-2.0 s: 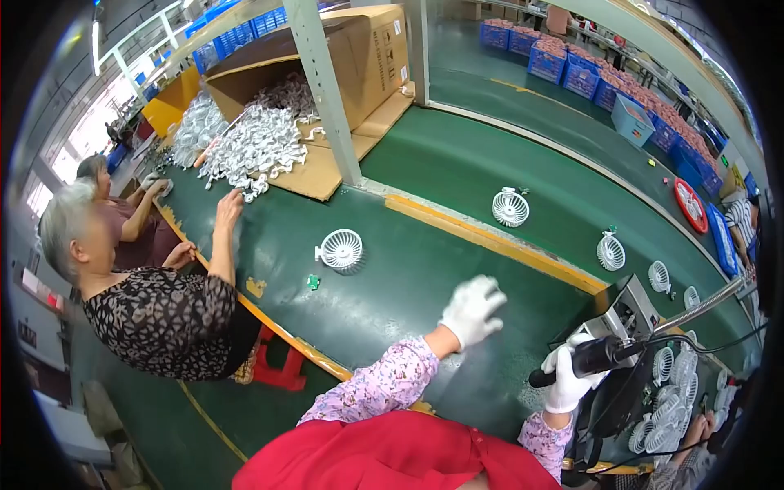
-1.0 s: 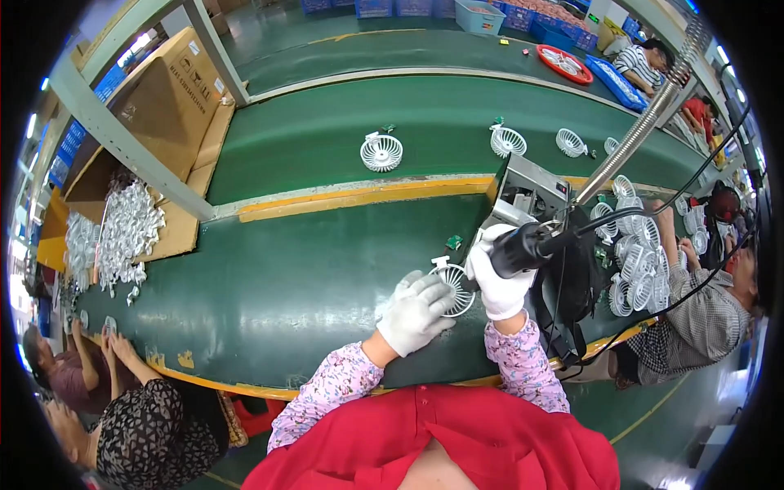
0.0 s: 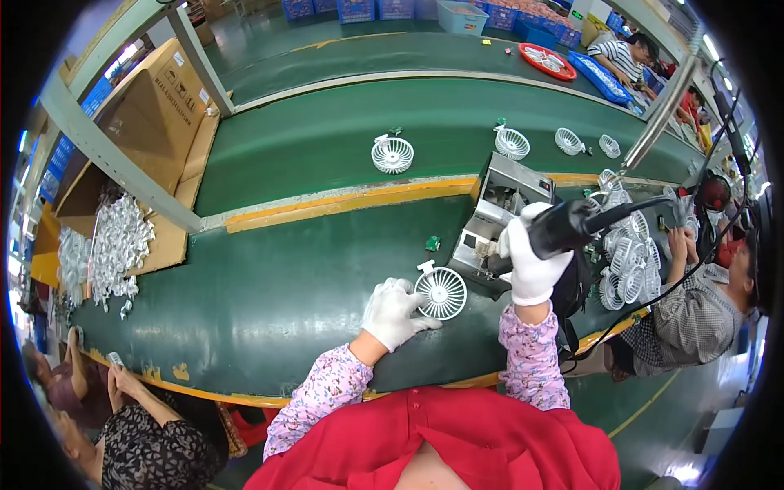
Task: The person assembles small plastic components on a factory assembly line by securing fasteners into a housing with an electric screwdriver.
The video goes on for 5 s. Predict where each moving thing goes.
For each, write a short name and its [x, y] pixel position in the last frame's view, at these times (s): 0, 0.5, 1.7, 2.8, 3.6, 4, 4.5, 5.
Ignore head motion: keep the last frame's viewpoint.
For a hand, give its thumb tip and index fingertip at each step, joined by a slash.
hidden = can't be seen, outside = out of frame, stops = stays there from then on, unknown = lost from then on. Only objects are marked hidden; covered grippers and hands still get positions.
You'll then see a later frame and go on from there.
black electric screwdriver: [554, 232] [473, 267] [478, 243] [519, 246] [544, 246] [568, 228] [533, 251] [491, 253]
white round fan housing: [441, 294] [438, 297] [437, 303] [425, 295] [357, 170] stops
white round fan housing: hidden hidden hidden [180, 303] [248, 274] [406, 291] [437, 300] [441, 295]
left hand: [434, 325]/[422, 304] [438, 322]/[427, 305] [438, 323]/[429, 303] [428, 316]/[419, 303] [266, 288]/[254, 290] [408, 323]/[393, 314] [436, 331]/[421, 321] [438, 329]/[425, 318]
right hand: [503, 230]/[526, 213] [425, 277]/[437, 258] [426, 279]/[433, 271] [451, 280]/[463, 267] [519, 250]/[523, 223] [529, 221]/[543, 203] [476, 258]/[500, 231] [443, 267]/[457, 246]

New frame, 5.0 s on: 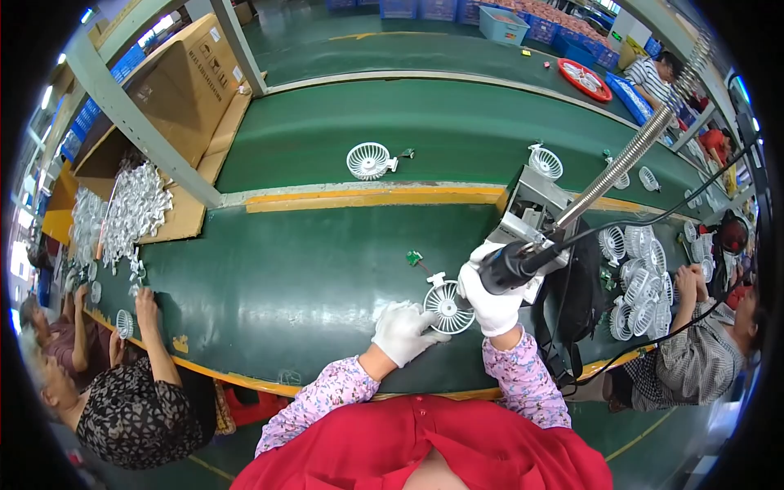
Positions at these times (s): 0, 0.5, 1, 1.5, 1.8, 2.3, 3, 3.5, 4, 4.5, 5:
black electric screwdriver: [505, 268] [519, 262] [579, 264] [504, 283] [473, 289] [569, 282] [536, 289] [514, 296] [536, 298] [542, 296] [515, 285]
white round fan housing: [450, 306] [437, 333] [434, 340] [429, 311] [417, 314] [362, 235] [287, 168] stops
white round fan housing: hidden hidden hidden hidden hidden hidden hidden hidden [198, 306] [287, 251] [448, 306]
left hand: [442, 338]/[429, 325] [459, 331]/[445, 316] [466, 333]/[449, 321] [449, 338]/[436, 327] [448, 339]/[432, 327] [403, 290]/[381, 260] [426, 315]/[425, 296] [428, 313]/[426, 294] [272, 265]/[240, 263] [313, 275]/[298, 271] [443, 338]/[434, 315]
right hand: [454, 277]/[471, 257] [491, 255]/[499, 245] [557, 235]/[563, 224] [451, 289]/[470, 263] [426, 299]/[441, 275] [528, 265]/[543, 249] [500, 280]/[513, 257] [554, 314]/[501, 260] [569, 318]/[524, 266] [569, 330]/[519, 272] [507, 317]/[493, 261]

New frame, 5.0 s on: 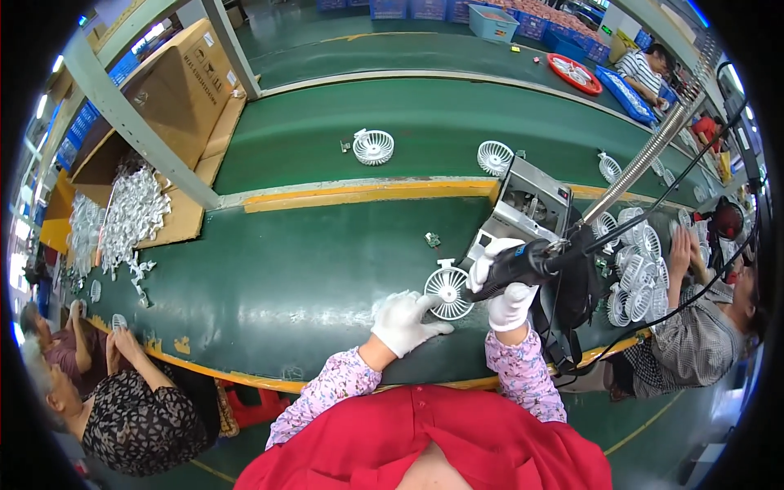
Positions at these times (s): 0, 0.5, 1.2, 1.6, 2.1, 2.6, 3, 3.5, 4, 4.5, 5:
black electric screwdriver: [514, 268] [490, 268] [553, 253] [466, 270] [523, 270] [543, 249] [566, 240] [524, 248] [488, 251] [568, 246] [474, 276]
white round fan housing: [450, 293] [451, 293] [450, 295] [445, 300] [421, 265] [354, 144] stops
white round fan housing: hidden hidden hidden hidden [216, 277] [258, 246] [445, 292] [452, 293] [452, 294] [450, 294] [446, 298]
left hand: [446, 327]/[436, 305] [444, 325]/[433, 307] [447, 326]/[435, 314] [448, 325]/[433, 314] [432, 300]/[416, 284] [281, 258]/[268, 263] [439, 322]/[430, 304] [446, 326]/[441, 303] [448, 325]/[440, 315] stops
right hand: [507, 298]/[492, 247] [484, 298]/[465, 254] [554, 286]/[528, 229] [451, 300]/[440, 256] [528, 288]/[494, 247] [558, 268]/[523, 229] [578, 266]/[546, 217] [512, 278]/[492, 234] [486, 283]/[460, 242] [576, 278]/[546, 220] [466, 308]/[449, 264]

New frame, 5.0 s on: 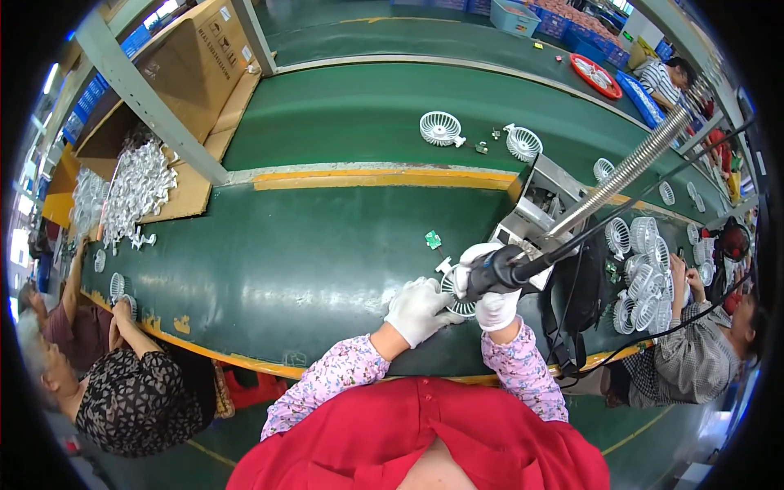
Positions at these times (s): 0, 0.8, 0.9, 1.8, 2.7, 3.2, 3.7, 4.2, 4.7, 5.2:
black electric screwdriver: [492, 272] [587, 256] [582, 256] [546, 257] [578, 257] [532, 267] [480, 281] [589, 254] [549, 264] [509, 254]
white round fan housing: [463, 292] [539, 155] stops
white round fan housing: hidden [239, 251] [239, 248] [463, 290] [464, 290] [464, 291] [458, 295] [353, 140] stops
white round fan housing: hidden hidden hidden hidden hidden hidden [208, 261] [236, 242] [436, 268] [461, 290]
left hand: [459, 318]/[444, 307] [327, 235]/[299, 216] [273, 235]/[246, 236] [455, 321]/[440, 304] [454, 321]/[441, 308] [455, 320]/[443, 308] [454, 320]/[447, 303] [272, 230]/[240, 233] [425, 296]/[413, 282] [449, 318]/[440, 302]
right hand: [484, 304]/[466, 256] [608, 285]/[577, 224] [599, 285]/[566, 225] [552, 283]/[524, 237] [578, 292]/[558, 225] [536, 302]/[509, 244] [471, 317]/[450, 270] [602, 292]/[575, 222] [555, 299]/[524, 237] [509, 286]/[489, 237]

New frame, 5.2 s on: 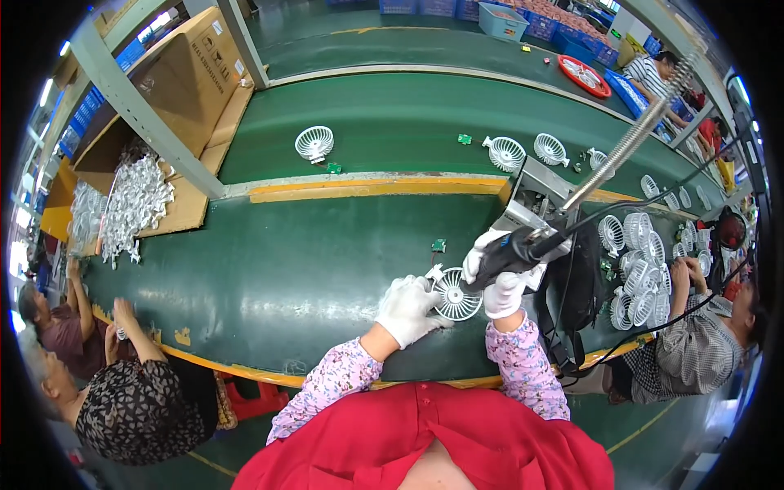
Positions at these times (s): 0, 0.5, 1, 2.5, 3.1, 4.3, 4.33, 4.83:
black electric screwdriver: [502, 257] [502, 257] [576, 255] [564, 251] [506, 282] [523, 269] [527, 271] [552, 283]
white round fan housing: [456, 294] [456, 294] [460, 294] [381, 144] stops
white round fan housing: hidden hidden hidden hidden hidden [217, 258] [217, 258] [323, 229]
left hand: [447, 322]/[437, 307] [455, 324]/[439, 313] [455, 324]/[439, 313] [399, 262]/[390, 249] [417, 259]/[410, 246] [400, 253]/[392, 237] [384, 246]/[372, 230] [357, 248]/[339, 243]
right hand: [503, 288]/[482, 241] [501, 287]/[477, 242] [576, 289]/[557, 226] [595, 269]/[558, 216] [535, 268]/[497, 249] [499, 258]/[502, 257] [503, 261]/[505, 256] [527, 270]/[540, 251]

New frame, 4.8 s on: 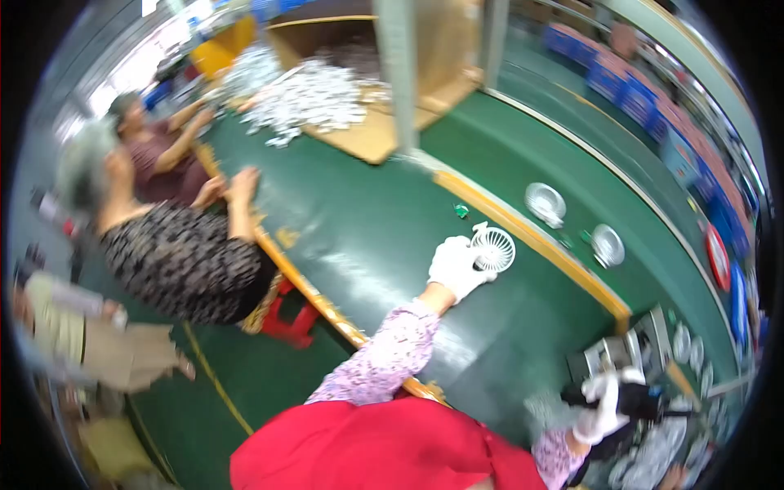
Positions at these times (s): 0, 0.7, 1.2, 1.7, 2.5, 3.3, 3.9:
black electric screwdriver: [619, 399] [607, 367] [602, 361] [634, 390] [579, 355] [646, 380] [594, 380]
white round fan housing: [491, 249] [556, 365] [560, 364] [563, 366] [556, 367] [554, 196] [554, 196]
left hand: [489, 278]/[476, 263] [516, 383]/[517, 365] [516, 385]/[518, 367] [517, 387]/[517, 369] [520, 385]/[518, 368] [515, 336]/[522, 323] [513, 349]/[523, 337]
right hand: [611, 380]/[625, 372] [576, 350]/[598, 345] [570, 346]/[589, 340] [614, 370]/[631, 360] [549, 343]/[569, 334] [625, 354]/[643, 355] [563, 364]/[586, 357]

